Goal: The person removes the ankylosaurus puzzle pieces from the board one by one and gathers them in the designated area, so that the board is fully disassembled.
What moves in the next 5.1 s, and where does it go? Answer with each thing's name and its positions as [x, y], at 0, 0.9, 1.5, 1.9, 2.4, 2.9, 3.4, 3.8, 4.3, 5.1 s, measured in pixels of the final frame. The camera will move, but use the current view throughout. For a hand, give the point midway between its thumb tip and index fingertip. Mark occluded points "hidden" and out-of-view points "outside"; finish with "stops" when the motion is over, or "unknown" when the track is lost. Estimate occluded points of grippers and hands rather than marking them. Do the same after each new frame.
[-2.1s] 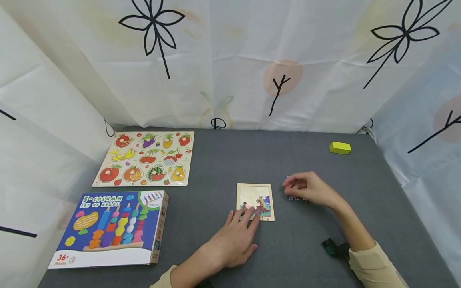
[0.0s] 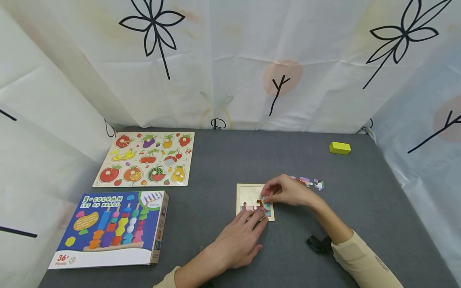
blue and purple edge puzzle piece: [262, 202] [283, 198] [312, 195] [322, 197] stops
right hand: [263, 200] [285, 197] [315, 192] [322, 193] [321, 194] [323, 192] [312, 193] [299, 194] [283, 197] [255, 204]

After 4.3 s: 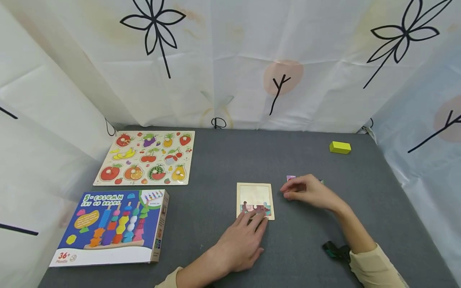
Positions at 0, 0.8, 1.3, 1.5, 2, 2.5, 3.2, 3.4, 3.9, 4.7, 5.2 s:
teal and pink corner puzzle piece: [244, 208] [244, 208] [245, 209] [245, 209] [245, 209] [251, 207] [282, 203] [289, 204] [296, 210] stops
right hand: [283, 196] [255, 203] [247, 205] [247, 205] [245, 206] [251, 202] [284, 200] [291, 200] [297, 205] [296, 204] [282, 203]

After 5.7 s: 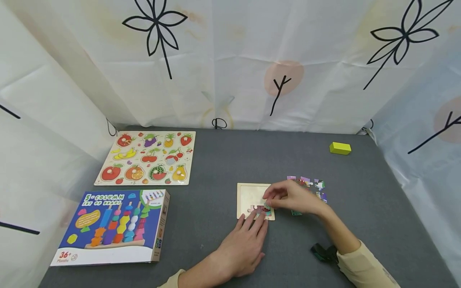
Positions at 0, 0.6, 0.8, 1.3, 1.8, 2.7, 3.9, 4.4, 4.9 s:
brown and teal edge puzzle piece: [255, 209] [255, 211] [255, 211] [256, 211] [257, 211] [279, 205] [310, 210] stops
right hand: [266, 203] [255, 207] [254, 209] [253, 209] [254, 209] [280, 203] [310, 209] [308, 206] [297, 205]

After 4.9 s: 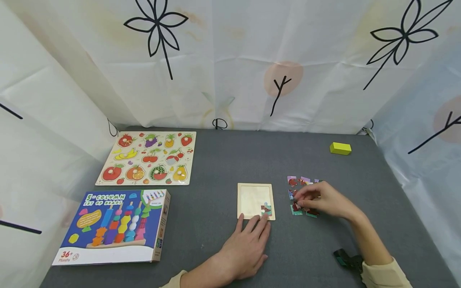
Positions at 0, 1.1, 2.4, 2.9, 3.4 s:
teal and brown corner puzzle piece: [267, 210] [267, 210] [269, 209] [298, 206] [323, 212]
right hand: [298, 205] [268, 208] [271, 206] [301, 206] [325, 208]

